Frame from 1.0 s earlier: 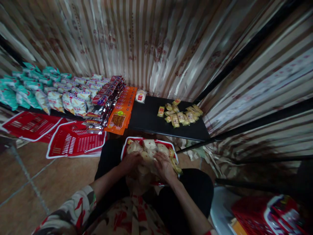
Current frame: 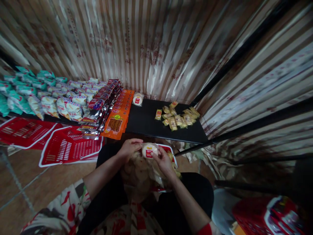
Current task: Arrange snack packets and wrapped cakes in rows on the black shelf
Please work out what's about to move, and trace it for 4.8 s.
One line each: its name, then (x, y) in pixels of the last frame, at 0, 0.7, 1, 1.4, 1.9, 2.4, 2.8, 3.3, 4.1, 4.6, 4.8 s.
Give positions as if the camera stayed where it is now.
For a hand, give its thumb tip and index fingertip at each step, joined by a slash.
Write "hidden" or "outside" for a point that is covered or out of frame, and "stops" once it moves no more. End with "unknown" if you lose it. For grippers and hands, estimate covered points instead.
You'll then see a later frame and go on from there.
round white wrapped cake with red label: (150, 151) (145, 118) (140, 107) (138, 102) stops
round white wrapped cake with red label: hidden (161, 171) (161, 171) (161, 171) (161, 171) (161, 171) (161, 171) (160, 170) (155, 149) (148, 130) (143, 123)
left hand: (144, 145)/(143, 142) (139, 120)/(139, 118) (137, 112)/(139, 105) (137, 111)/(140, 104) (137, 110)/(139, 105) (144, 121)/(146, 119) (158, 160)/(160, 151) (154, 176)/(160, 168) (150, 143)/(151, 140) (141, 125)/(143, 124) (136, 119)/(138, 117)
right hand: (151, 153)/(152, 148) (146, 118)/(147, 120) (142, 106)/(142, 107) (141, 104)/(142, 103) (141, 104)/(142, 103) (147, 117)/(144, 115) (161, 145)/(156, 143) (169, 168)/(162, 163) (161, 151)/(158, 148) (152, 129)/(151, 133) (147, 123)/(147, 124)

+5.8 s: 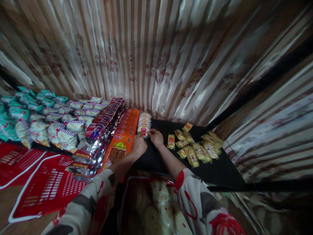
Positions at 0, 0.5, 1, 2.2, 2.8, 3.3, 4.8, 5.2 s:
round white wrapped cake with red label: hidden hidden hidden (156, 226) (150, 168) (144, 142) (142, 134) (142, 134)
left hand: (143, 142)/(145, 136) (144, 143)/(145, 138) (150, 196)/(154, 194) (150, 200)/(152, 193) (144, 158)/(144, 151) (142, 150)/(145, 142) (142, 146)/(141, 135) (152, 195)/(154, 196)
right hand: (148, 132)/(148, 132) (148, 136)/(150, 133) (156, 172)/(152, 167) (162, 221)/(161, 217) (154, 171)/(154, 168) (147, 142)/(147, 141) (148, 136)/(149, 133) (157, 168)/(154, 163)

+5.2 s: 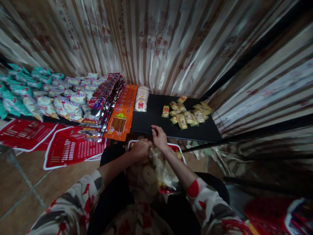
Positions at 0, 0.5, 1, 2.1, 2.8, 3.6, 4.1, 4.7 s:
round white wrapped cake with red label: hidden hidden (149, 180) (146, 129) (141, 109) stops
left hand: (149, 147)/(150, 148) (145, 185)/(148, 179) (143, 175)/(144, 174) (142, 127)/(142, 119) (141, 120)/(143, 113) (141, 120)/(141, 112) (147, 142)/(150, 140) (151, 197)/(155, 194)
right hand: (154, 130)/(151, 127) (155, 167)/(150, 166) (152, 180)/(149, 175) (150, 129)/(149, 131) (145, 110)/(145, 110) (146, 111)/(148, 107) (154, 131)/(152, 127) (158, 167)/(154, 164)

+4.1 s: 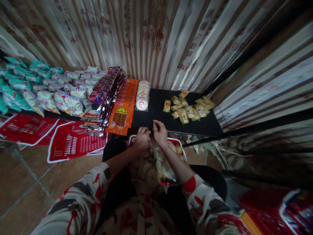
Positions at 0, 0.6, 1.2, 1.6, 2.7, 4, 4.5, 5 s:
round white wrapped cake with red label: hidden hidden (152, 166) (150, 147) (143, 109) stops
round white wrapped cake with red label: hidden hidden hidden hidden hidden (149, 170) (147, 170) (148, 158)
left hand: (148, 136)/(151, 134) (152, 188)/(156, 185) (150, 161)/(151, 163) (145, 141)/(145, 135) (140, 118)/(143, 112) (146, 174)/(149, 171) (142, 161)/(143, 164) (144, 147)/(145, 148)
right hand: (155, 125)/(153, 122) (159, 159)/(155, 157) (158, 162)/(153, 165) (155, 149)/(153, 147) (147, 110)/(147, 110) (152, 165)/(147, 162) (153, 167)/(148, 168) (153, 161)/(153, 165)

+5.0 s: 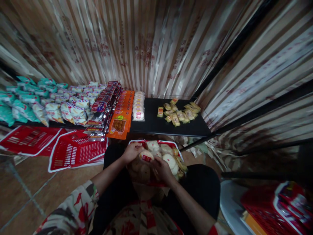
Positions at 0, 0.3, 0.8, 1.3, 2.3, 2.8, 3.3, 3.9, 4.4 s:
round white wrapped cake with red label: (146, 157) (147, 149) (143, 140) (143, 123) (139, 118) stops
round white wrapped cake with red label: hidden hidden hidden hidden hidden (138, 153) (138, 160) (138, 158) (141, 146)
left hand: (143, 149)/(143, 150) (141, 141)/(142, 138) (146, 129)/(151, 130) (142, 126)/(145, 123) (138, 131)/(141, 128) (142, 160)/(140, 149) (138, 166)/(136, 157) (137, 158)/(138, 153) (139, 148)/(138, 143)
right hand: (151, 160)/(151, 164) (151, 149)/(150, 150) (144, 142)/(143, 141) (144, 125)/(144, 126) (147, 125)/(146, 124) (143, 151)/(139, 147) (140, 159)/(137, 156) (144, 158)/(143, 152) (149, 145)/(150, 143)

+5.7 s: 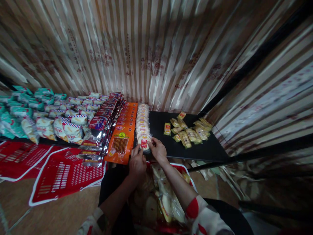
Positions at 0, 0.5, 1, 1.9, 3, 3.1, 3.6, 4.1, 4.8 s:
round white wrapped cake with red label: (144, 142) (144, 138) (143, 133) (143, 134) (143, 134) (143, 134) (143, 134) (143, 134) hidden
round white wrapped cake with red label: hidden hidden hidden (162, 175) (166, 198) (167, 201) (166, 222) (152, 156) (145, 140)
left hand: (142, 157)/(144, 148) (143, 153)/(143, 144) (144, 146)/(143, 138) (159, 179)/(159, 168) (162, 195)/(164, 197) (165, 197)/(166, 200) (166, 216)/(163, 216) (145, 156)/(143, 147) (144, 152)/(144, 142)
right hand: (149, 142)/(150, 139) (146, 141)/(149, 136) (146, 136)/(149, 134) (170, 177)/(165, 170) (176, 197)/(169, 190) (177, 201)/(172, 194) (172, 224)/(166, 216) (155, 155)/(155, 156) (147, 139)/(148, 139)

